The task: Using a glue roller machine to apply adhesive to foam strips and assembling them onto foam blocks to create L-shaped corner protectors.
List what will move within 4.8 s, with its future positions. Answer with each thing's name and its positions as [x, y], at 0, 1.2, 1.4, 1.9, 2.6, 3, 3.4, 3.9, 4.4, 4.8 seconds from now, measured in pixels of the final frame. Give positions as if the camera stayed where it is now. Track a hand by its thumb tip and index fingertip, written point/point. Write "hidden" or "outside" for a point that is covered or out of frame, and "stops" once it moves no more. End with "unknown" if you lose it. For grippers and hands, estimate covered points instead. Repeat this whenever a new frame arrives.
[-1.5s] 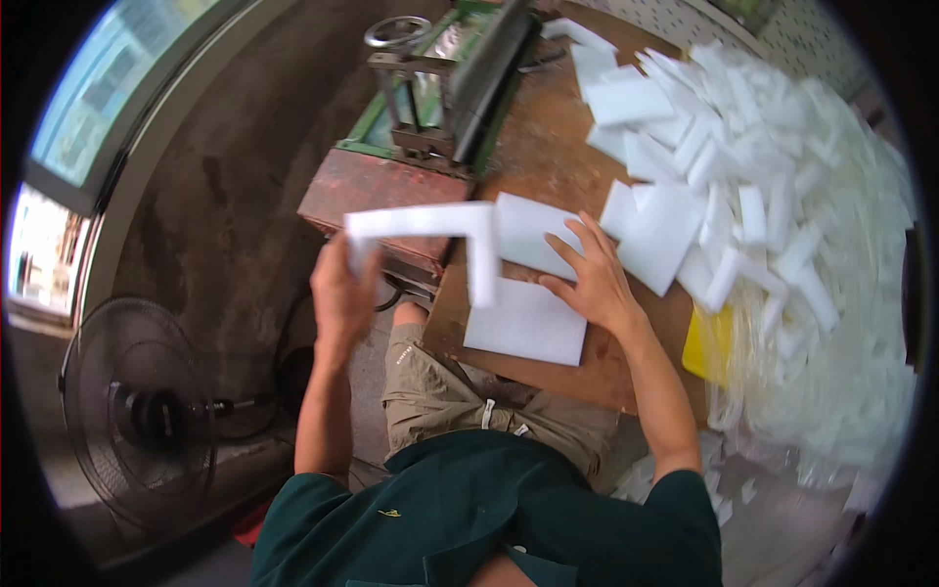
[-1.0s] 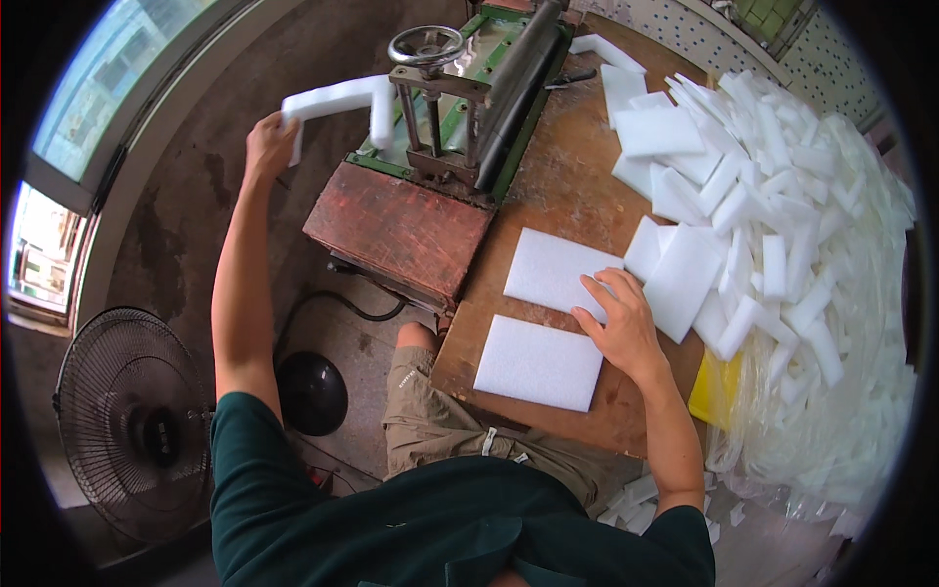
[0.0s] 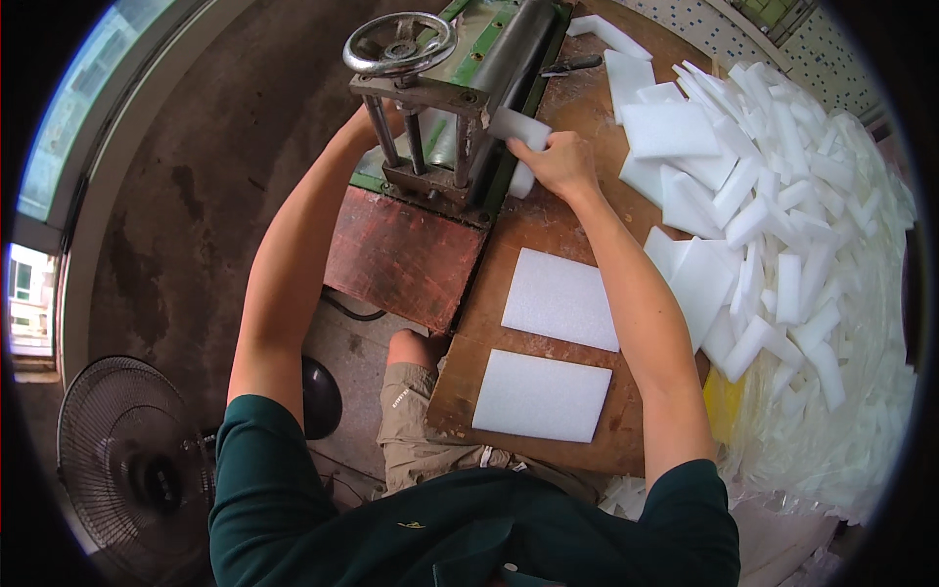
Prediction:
white U-shaped foam strip: [491, 120] [561, 357] [560, 355] [557, 353] [603, 335] [592, 358] [617, 354] hidden hidden hidden
white rectangular foam sheet: [541, 396] [541, 396] [541, 396] [541, 396] [583, 397] [583, 407] [604, 400] outside hidden hidden
white rectangular foam sheet: [563, 299] [563, 299] [563, 299] [563, 299] [563, 299] [563, 299] [563, 299] [552, 339] [541, 393] [541, 393]
white U-shaped foam strip: [781, 343] [781, 343] [781, 343] [781, 343] [781, 343] [781, 343] [781, 343] [762, 317] [752, 360] [430, 199]
left hand: [417, 109]/[420, 100] [508, 355]/[491, 326] [506, 353]/[488, 324] [503, 350]/[486, 324] [616, 487]/[638, 461] [583, 428]/[605, 376] [576, 408]/[576, 330] [521, 371]/[542, 320] [621, 441]/[618, 369] [376, 270]/[341, 244]
right hand: [509, 143]/[537, 162] [607, 380]/[623, 389] [605, 378]/[622, 388] [598, 380]/[615, 387] [633, 383]/[650, 392] [626, 387]/[638, 392] [659, 400]/[666, 408] [772, 375]/[783, 377] [757, 426]/[767, 430] [605, 416]/[614, 366]

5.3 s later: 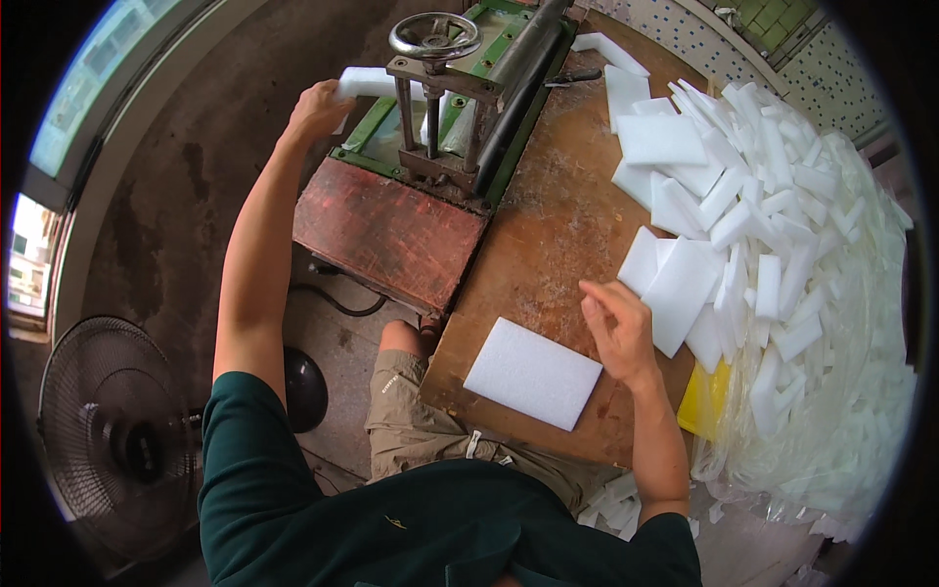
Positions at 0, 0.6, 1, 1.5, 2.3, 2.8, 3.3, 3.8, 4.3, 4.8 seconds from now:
white rectangular foam sheet: [533, 373] [533, 373] [533, 373] [533, 373] [533, 373] [533, 373] [558, 381] [570, 389] [558, 382] [594, 399]
white U-shaped foam strip: [396, 85] [519, 130] [595, 232] [562, 329] [557, 330] [555, 326] [571, 328] [578, 341] [555, 377] [607, 356]
left hand: [351, 100]/[340, 89] [425, 91]/[421, 92] [465, 208]/[459, 192] [503, 324]/[493, 297] [499, 320]/[490, 301] [504, 323]/[491, 307] [596, 405]/[624, 361] [567, 355]/[582, 326] [512, 390]/[529, 384] [604, 382]/[606, 346]
right hand: [582, 299]/[583, 283] [552, 151]/[571, 154] [636, 277]/[650, 296] [596, 369]/[612, 387] [588, 371]/[605, 387] [591, 362]/[608, 378] [609, 357]/[623, 364] [614, 366]/[624, 371] [600, 409]/[626, 400] [642, 375]/[652, 364]

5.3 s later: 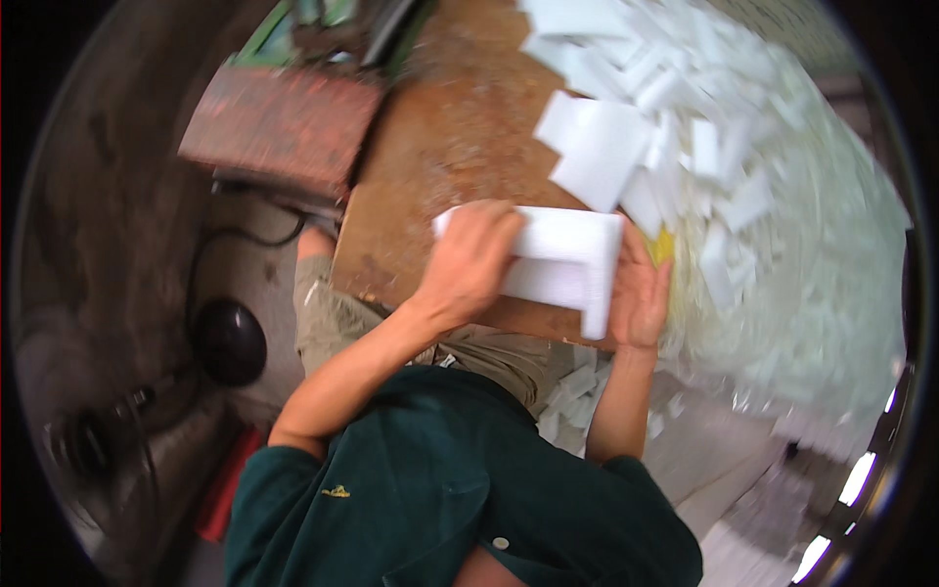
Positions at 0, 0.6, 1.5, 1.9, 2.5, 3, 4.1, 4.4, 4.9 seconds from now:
white rectangular foam sheet: [536, 277] [561, 327] [555, 298] [571, 309] [556, 253] [558, 262] [564, 237] [577, 264] [595, 246]
white U-shaped foam strip: [537, 233] [518, 317] [499, 260] [511, 271] [515, 238] [522, 251] [504, 204] [526, 243] [581, 227]
left hand: [506, 253]/[517, 216] [539, 359]/[560, 367] [524, 282]/[508, 231] [514, 276]/[526, 252] [474, 125]/[477, 127] [494, 151]/[498, 152] [533, 265]/[549, 264] [519, 165]/[517, 154] [455, 148]/[438, 125]
right hand: [671, 256]/[612, 215] [656, 296]/[547, 227] [527, 302]/[562, 195] [538, 301]/[569, 200] [599, 326]/[546, 226] [606, 322]/[554, 231] [569, 264]/[581, 224] [541, 245]/[562, 185] [536, 272]/[624, 211]

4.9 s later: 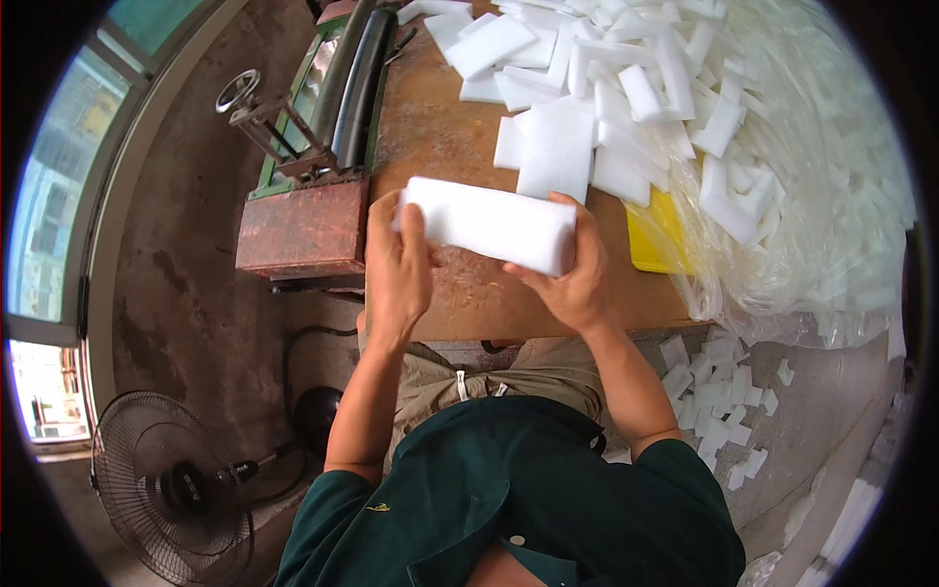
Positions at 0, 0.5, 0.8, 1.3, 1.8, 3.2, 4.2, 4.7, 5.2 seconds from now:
white rectangular foam sheet: [487, 229] [543, 259] [550, 276] [563, 273] [872, 388] hidden hidden hidden hidden
white U-shaped foam strip: [484, 220] [541, 247] [555, 245] [569, 234] [879, 385] hidden hidden hidden hidden
white rectangular foam sheet: [556, 151] [556, 151] [556, 151] [556, 151] [563, 148] [446, 249] [459, 238] stops
white U-shaped foam strip: hidden hidden hidden hidden hidden [658, 47] [232, 196] [277, 128] [328, 125]
left hand: [401, 206]/[393, 193] [496, 304]/[474, 216] [522, 286]/[510, 231] [503, 269]/[496, 222] [576, 191]/[521, 131] [473, 244]/[430, 191] [205, 239]/[198, 230] [249, 151]/[245, 149] [285, 140]/[286, 137]
right hand: [498, 273]/[555, 189] [602, 264]/[582, 199] [611, 238]/[575, 210] [622, 253]/[601, 233] [818, 364]/[814, 311] [706, 135]/[690, 104] [449, 284]/[425, 250] [447, 221]/[435, 189] [371, 114]/[396, 120]

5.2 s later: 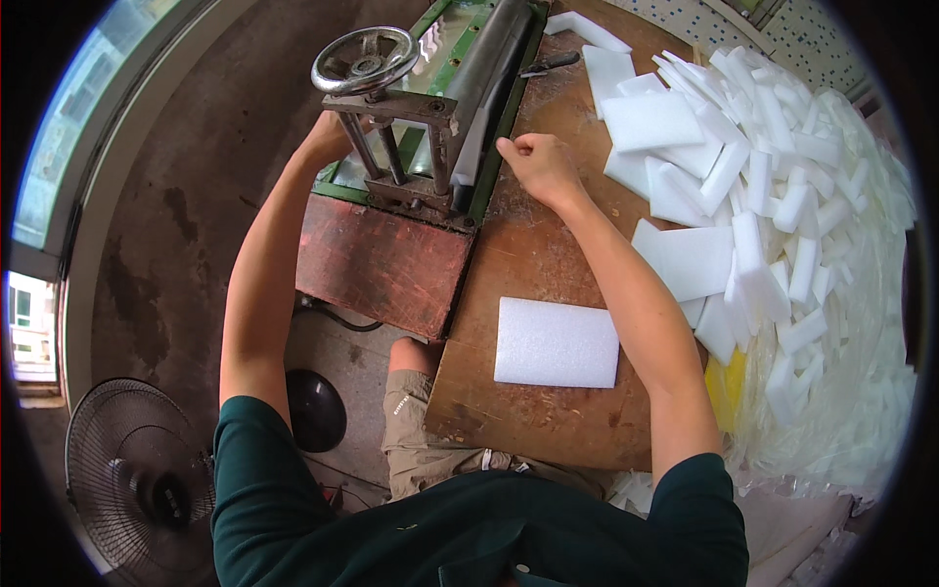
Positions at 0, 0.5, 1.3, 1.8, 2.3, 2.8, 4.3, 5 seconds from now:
white rectangular foam sheet: [556, 343] [556, 343] [556, 343] [556, 343] [556, 343] [580, 344] [817, 543] hidden
white U-shaped foam strip: [425, 125] [578, 176] [574, 360] [573, 357] [569, 344] [587, 293] [832, 533] hidden
white rectangular foam sheet: [694, 261] [694, 261] [694, 261] [694, 261] [694, 261] [694, 261] [694, 261] [586, 325]
white U-shaped foam strip: [759, 276] [759, 276] [759, 276] [759, 276] [759, 276] [759, 276] [759, 276] [735, 263]
left hand: [366, 123]/[366, 118] [341, 157]/[340, 140] [511, 300]/[493, 281] [505, 298]/[491, 282] [515, 302]/[502, 291] [622, 409]/[626, 365] [625, 359]/[629, 295] [525, 343]/[564, 279]
right hand: [493, 144]/[516, 161] [617, 201]/[631, 211] [617, 323]/[628, 329] [611, 324]/[627, 330] [612, 320]/[627, 327] [634, 324]/[645, 322] [776, 517]/[788, 487] [743, 284]/[760, 245]

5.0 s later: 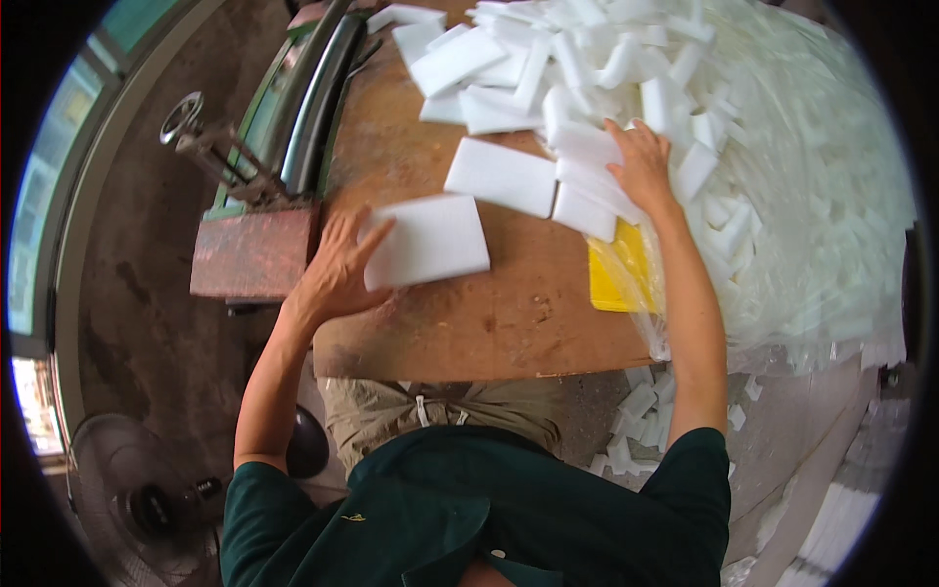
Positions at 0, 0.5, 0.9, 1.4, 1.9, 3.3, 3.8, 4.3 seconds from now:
white rectangular foam sheet: [425, 241] [389, 301] [410, 283] [427, 287] [427, 287] [427, 287] [427, 287] [449, 291]
white U-shaped foam strip: [590, 144] [405, 273] [194, 225] [242, 142] [320, 128] [411, 244] stops
left hand: [384, 277]/[390, 207] [361, 300]/[329, 249] [170, 270]/[166, 270] [215, 159]/[210, 166] [253, 140]/[254, 144] [363, 261]/[352, 252] [364, 264]/[351, 252] [435, 294]/[429, 240]
right hand: [613, 162]/[609, 116] [441, 254]/[433, 278] [430, 330]/[403, 285] [392, 194]/[396, 176] [347, 133]/[372, 132] [465, 252]/[484, 252] [466, 257]/[489, 261] [472, 261]/[487, 263]

